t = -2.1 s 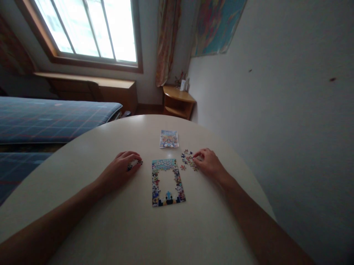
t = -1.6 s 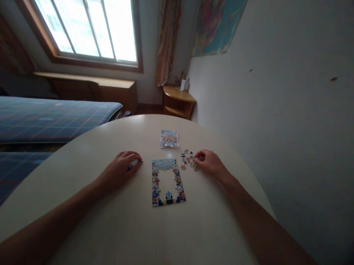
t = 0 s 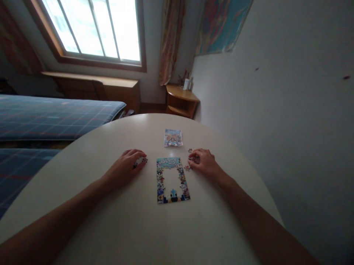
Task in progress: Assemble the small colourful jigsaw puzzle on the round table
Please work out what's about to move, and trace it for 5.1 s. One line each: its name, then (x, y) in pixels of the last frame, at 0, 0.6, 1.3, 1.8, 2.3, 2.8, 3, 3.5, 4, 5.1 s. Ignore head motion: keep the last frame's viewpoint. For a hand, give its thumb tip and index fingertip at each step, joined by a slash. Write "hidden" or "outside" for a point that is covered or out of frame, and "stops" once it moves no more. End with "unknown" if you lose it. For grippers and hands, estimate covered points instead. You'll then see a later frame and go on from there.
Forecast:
dark blue and white puzzle piece: hidden hidden (188, 162) (188, 160) (177, 179) (176, 182) (175, 184) (176, 184) (178, 186) (176, 184)
left hand: (145, 161)/(146, 159) (148, 164)/(149, 159) (157, 204)/(171, 192) (158, 202)/(170, 189) (159, 206)/(171, 197) (160, 209)/(172, 199) stops
right hand: (190, 162)/(189, 159) (190, 162)/(191, 159) (188, 163)/(190, 162) (188, 163)/(184, 157) (177, 179)/(178, 178) (176, 181)/(172, 180) (176, 183)/(174, 184) (178, 184)/(172, 185) (181, 186)/(174, 178) (179, 188)/(172, 183)

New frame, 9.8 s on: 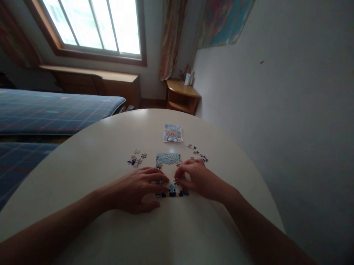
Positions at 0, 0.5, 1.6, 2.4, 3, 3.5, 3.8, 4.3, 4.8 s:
left hand: (158, 205)/(170, 195) (158, 205)/(171, 195) (158, 206)/(171, 195) (158, 205)/(170, 195) (162, 212)/(180, 186) (169, 223)/(182, 188) (168, 220)/(182, 187) (167, 211)/(181, 185) (163, 206)/(175, 195)
right hand: (178, 182)/(177, 181) (176, 181)/(176, 181) (181, 179)/(180, 180) (181, 184)/(178, 182) (181, 181)/(179, 183) (185, 180)/(183, 183) (185, 179)/(183, 183) (185, 179)/(182, 183) (180, 183)/(179, 181)

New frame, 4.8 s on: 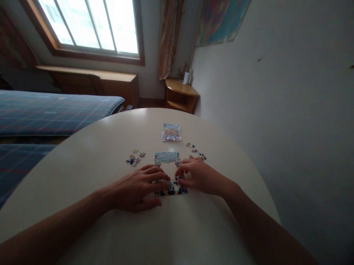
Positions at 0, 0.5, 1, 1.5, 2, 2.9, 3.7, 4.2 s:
navy and cream puzzle piece: (132, 158) (132, 158) (131, 161) (155, 165) (161, 170) (164, 170) (172, 181) (173, 182)
left hand: (161, 204)/(173, 192) (131, 154)/(130, 154) (134, 163)/(133, 163) (152, 165)/(155, 168) (162, 170)/(159, 169) (163, 174)/(163, 171) (155, 188)/(163, 180) (157, 205)/(170, 195)
right hand: (179, 181)/(177, 179) (185, 161)/(184, 162) (192, 154)/(191, 155) (174, 167)/(172, 168) (166, 177)/(160, 171) (169, 169)/(169, 171) (178, 179)/(174, 180) (178, 183)/(178, 184)

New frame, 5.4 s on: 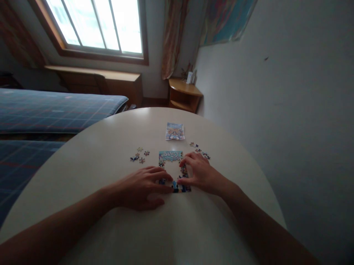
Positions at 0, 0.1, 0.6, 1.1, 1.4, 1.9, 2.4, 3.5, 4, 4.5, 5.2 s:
dark blue puzzle piece: (197, 146) (197, 146) (197, 146) (197, 146) (197, 147) (196, 146) (172, 164) (173, 175) (170, 176) stops
left hand: (162, 203)/(173, 194) (163, 203)/(174, 193) (163, 196)/(173, 191) (161, 184)/(172, 181) (162, 184)/(172, 181) (162, 183)/(173, 179) (164, 170)/(166, 166) (162, 174)/(167, 176) (162, 176)/(167, 178) (164, 178)/(166, 179) (165, 178)/(165, 180)
right hand: (178, 183)/(180, 169) (180, 181)/(181, 166) (205, 151)/(203, 151) (204, 148)/(202, 148) (196, 147)/(197, 145) (195, 148)/(195, 144) (174, 161)/(175, 161) (175, 172)/(174, 174) (174, 181)/(172, 176) (173, 177)/(171, 178) (174, 182)/(170, 182)

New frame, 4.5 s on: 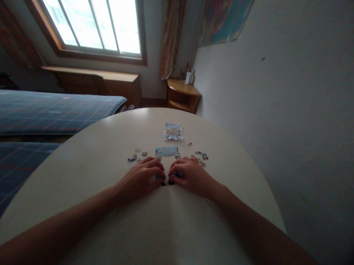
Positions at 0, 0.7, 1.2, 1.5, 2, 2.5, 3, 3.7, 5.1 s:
blue patterned puzzle piece: (130, 160) (130, 160) (130, 160) (130, 160) (130, 160) (130, 161) (145, 159) (163, 168) (164, 173)
left hand: (162, 178)/(165, 179) (163, 179)/(163, 181) (161, 183)/(164, 183) (158, 184)/(166, 182) (127, 151)/(126, 151) (129, 161)/(126, 160) (143, 159)/(145, 161) (161, 168)/(161, 171) (160, 172)/(163, 174)
right hand: (171, 178)/(170, 178) (172, 183)/(168, 182) (171, 185)/(168, 185) (170, 191)/(167, 188) (184, 165)/(181, 166) (196, 161)/(194, 159) (184, 163)/(182, 162) (168, 174)/(159, 165) (170, 173)/(167, 170)

